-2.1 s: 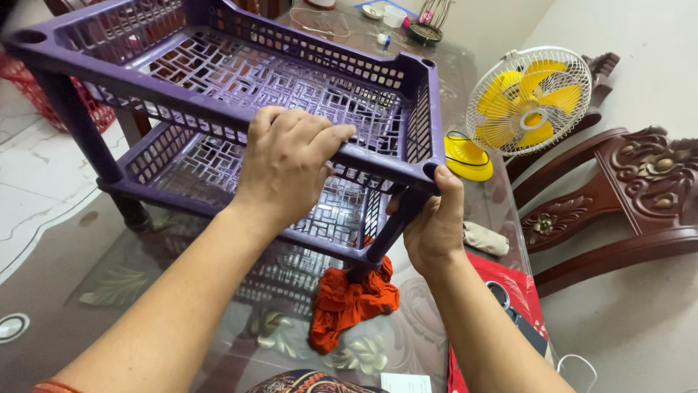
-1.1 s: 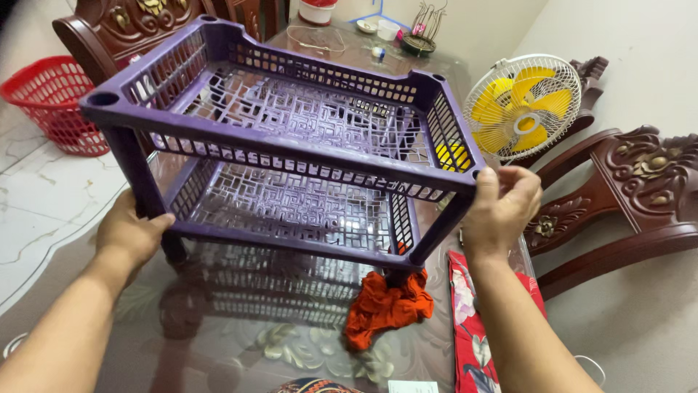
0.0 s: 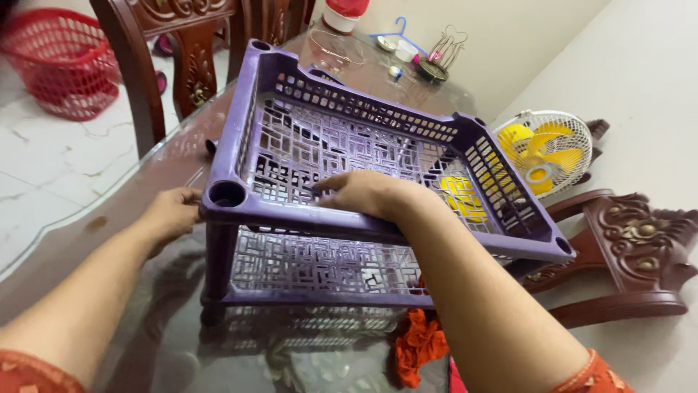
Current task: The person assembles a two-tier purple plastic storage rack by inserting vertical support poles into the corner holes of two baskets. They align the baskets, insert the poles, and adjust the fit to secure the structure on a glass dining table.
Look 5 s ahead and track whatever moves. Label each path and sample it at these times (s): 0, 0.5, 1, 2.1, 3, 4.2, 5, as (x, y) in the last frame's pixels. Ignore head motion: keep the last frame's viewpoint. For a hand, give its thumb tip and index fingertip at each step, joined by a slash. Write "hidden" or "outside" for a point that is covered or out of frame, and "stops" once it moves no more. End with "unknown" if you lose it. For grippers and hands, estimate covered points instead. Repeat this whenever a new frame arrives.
two-tier purple plastic rack: (360, 196) (349, 184) (343, 173) (340, 183) (347, 175) (350, 179) (360, 205)
purple support pole: (212, 146) (232, 144) (236, 144) (212, 189) (206, 186) (209, 186) hidden
left hand: (212, 212)/(213, 202) (228, 180)/(228, 149) (228, 201)/(250, 144) (213, 209)/(215, 201) (207, 214)/(201, 188) (217, 188)/(215, 174) (204, 135)/(206, 131)
right hand: (317, 207)/(311, 183) (330, 207)/(325, 179) (329, 210)/(327, 179) (306, 111)/(311, 132) (227, 177)/(239, 161) (196, 189)/(251, 114) (277, 137)/(297, 141)

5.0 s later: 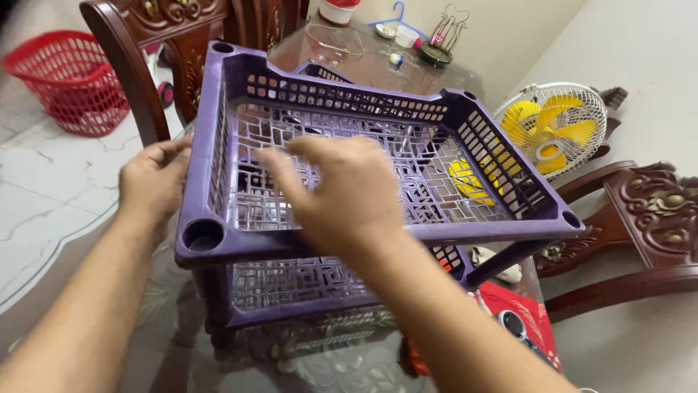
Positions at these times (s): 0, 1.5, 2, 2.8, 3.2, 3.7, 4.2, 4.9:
two-tier purple plastic rack: (365, 207) (343, 192) (343, 189) (312, 189) (299, 180) (307, 182) (315, 184) (314, 184)
left hand: (196, 150)/(199, 144) (161, 158)/(170, 134) (166, 133)/(174, 123) (328, 161)/(203, 132) (347, 211)/(274, 202) (370, 224)/(344, 217) (369, 224)/(354, 221) (371, 224)/(375, 234)
right hand: (265, 157)/(289, 156) (474, 195)/(491, 186) (519, 200)/(501, 194) (374, 261)/(399, 227) (368, 276)/(383, 255) (367, 279)/(378, 253) stops

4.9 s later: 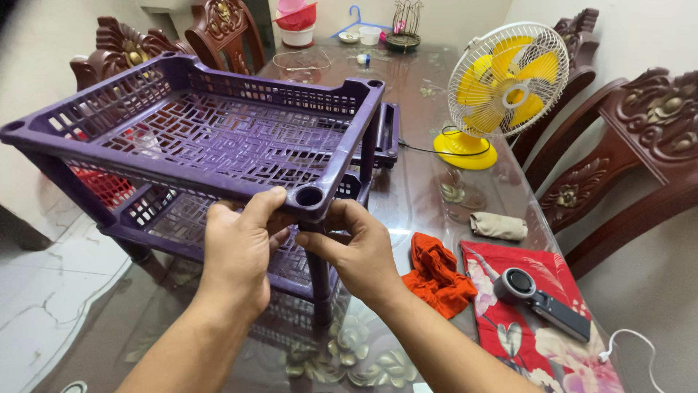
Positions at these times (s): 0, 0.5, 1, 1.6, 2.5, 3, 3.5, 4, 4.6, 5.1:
two-tier purple plastic rack: (218, 166) (219, 167) (221, 165) (219, 164) (221, 166) (208, 165) (207, 168) (206, 167) (240, 173) (227, 185)
left hand: (277, 190)/(286, 198) (277, 181)/(284, 184) (276, 184)/(286, 185) (273, 188)/(279, 187) (300, 218)/(281, 199) (311, 231)/(294, 212) (315, 227)/(293, 219) (279, 211)/(237, 194) (259, 200)/(221, 185) (101, 200)/(111, 188)
right hand: (302, 238)/(312, 217) (306, 236)/(316, 219) (305, 236)/(314, 215) (308, 240)/(317, 214) (309, 240)/(324, 214) (304, 225)/(292, 192) (307, 218)/(289, 200) (323, 220)/(292, 205) (407, 162)/(419, 131) (384, 155)/(371, 148)

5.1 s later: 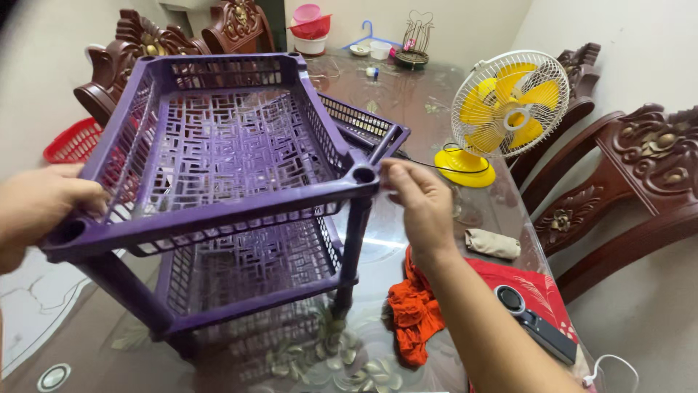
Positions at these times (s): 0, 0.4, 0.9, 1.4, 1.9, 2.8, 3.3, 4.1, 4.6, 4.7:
two-tier purple plastic rack: (234, 191) (221, 187) (195, 180) (197, 190) (243, 177) stops
left hand: (109, 200)/(119, 188) (327, 221)/(298, 187) (240, 190)/(222, 217) (115, 198)/(110, 220) (357, 245)/(350, 229) (362, 332)/(344, 263) (375, 335)/(348, 252) (382, 331)/(350, 257) unknown
right hand: (396, 171)/(383, 163) (380, 180)/(370, 176) (372, 193)/(369, 182) (356, 201)/(353, 188) (380, 269)/(386, 241) (417, 368)/(399, 298) (418, 356)/(397, 292) (362, 188)/(377, 185) (358, 171)/(356, 171) (355, 167)/(353, 171)

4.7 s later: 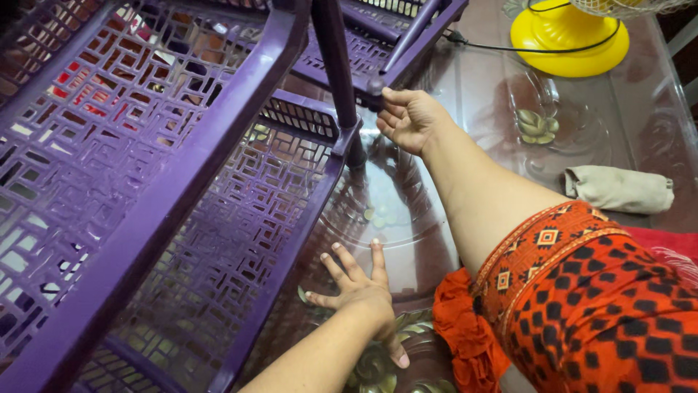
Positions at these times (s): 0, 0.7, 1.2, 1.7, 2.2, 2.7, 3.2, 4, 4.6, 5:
single purple plastic basket: (365, 42) outside outside outside outside outside (568, 296) (588, 326) (576, 314) (570, 310)
purple support pole: (412, 33) outside outside outside outside outside outside outside outside (678, 278)
purple support pole: (369, 24) outside outside hidden outside outside outside outside outside outside
right hand: (387, 85)/(386, 89) (390, 1)/(378, 12) outside outside outside outside outside (599, 298)/(634, 241) (660, 340)/(682, 310) (646, 336)/(629, 310)

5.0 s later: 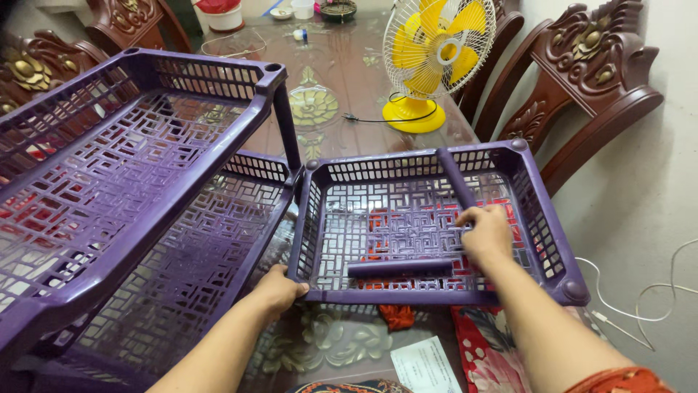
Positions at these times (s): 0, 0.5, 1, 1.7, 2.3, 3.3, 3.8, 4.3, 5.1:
two-tier purple plastic rack: (125, 202) (125, 202) (125, 202) (125, 202) (125, 202) (113, 232) (108, 232) (167, 202) (151, 186)
purple support pole: (460, 191) (357, 216) (349, 209) (357, 197) (351, 187) outside outside outside outside
left hand: (306, 288)/(287, 269) (311, 253)/(295, 226) (298, 198)/(295, 179) (291, 206)/(296, 226) (319, 236)/(315, 215) outside/(31, 127) outside (5, 202)/(7, 178) outside
right hand: (473, 237)/(460, 226) (394, 243)/(396, 225) (398, 225)/(398, 206) (406, 187)/(409, 175) (367, 172)/(371, 164) (200, 193)/(170, 162) (167, 232)/(137, 209) (246, 173)/(220, 138) (204, 207)/(171, 188)

